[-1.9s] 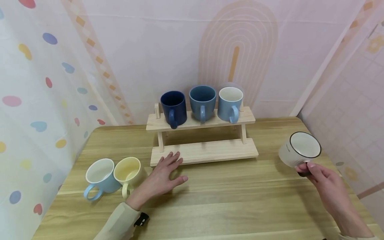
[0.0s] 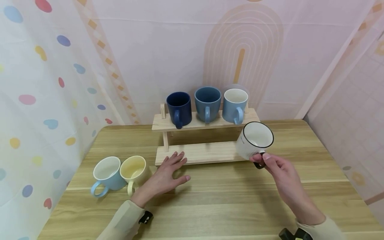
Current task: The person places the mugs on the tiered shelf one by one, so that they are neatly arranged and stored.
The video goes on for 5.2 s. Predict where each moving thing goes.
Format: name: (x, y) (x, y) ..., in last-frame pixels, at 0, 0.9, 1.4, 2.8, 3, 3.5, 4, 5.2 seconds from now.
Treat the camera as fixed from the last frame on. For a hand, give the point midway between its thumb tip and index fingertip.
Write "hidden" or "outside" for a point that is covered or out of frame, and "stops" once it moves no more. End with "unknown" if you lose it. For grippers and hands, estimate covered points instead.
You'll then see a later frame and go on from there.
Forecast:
white mug with black rim: (254, 141) (238, 143) (229, 142) (224, 142) stops
right hand: (249, 155) (230, 155) (220, 154) (222, 152) (231, 150) (244, 151) (241, 158) (241, 160)

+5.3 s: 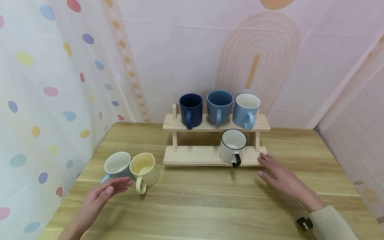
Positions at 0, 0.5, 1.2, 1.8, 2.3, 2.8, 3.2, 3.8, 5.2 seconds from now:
yellow mug: (145, 169) (145, 169) (145, 169) (153, 171) (161, 169) (175, 164) (183, 159) (194, 151) (206, 145)
left hand: (114, 181) (124, 183) (136, 183) (139, 187) (147, 187) (161, 183) (171, 178) (185, 167) (201, 157)

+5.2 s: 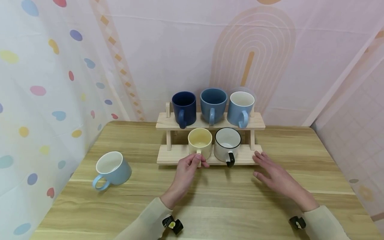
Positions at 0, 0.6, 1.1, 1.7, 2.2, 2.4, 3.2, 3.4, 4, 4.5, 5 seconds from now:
light blue mug with white interior: (113, 168) (113, 168) (113, 168) (113, 168) (113, 168) (113, 168) (113, 168) (113, 168) (114, 169) (124, 163) (131, 158)
left hand: (194, 156) (193, 156) (178, 159) (143, 160) (111, 162) (94, 163) (83, 174) (89, 179) (97, 182) (106, 178) (117, 174)

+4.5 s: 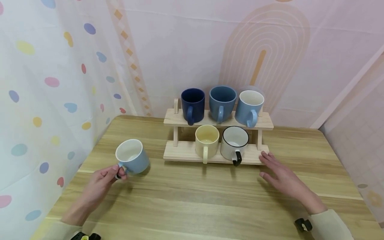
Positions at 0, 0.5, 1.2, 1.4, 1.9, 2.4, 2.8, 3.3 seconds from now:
light blue mug with white interior: (133, 157) (141, 152) (161, 146) (165, 144) (176, 141) (182, 142) (184, 143) hidden
left hand: (114, 170) (125, 167) (148, 162) (154, 159) (166, 155) (172, 155) (175, 155) unknown

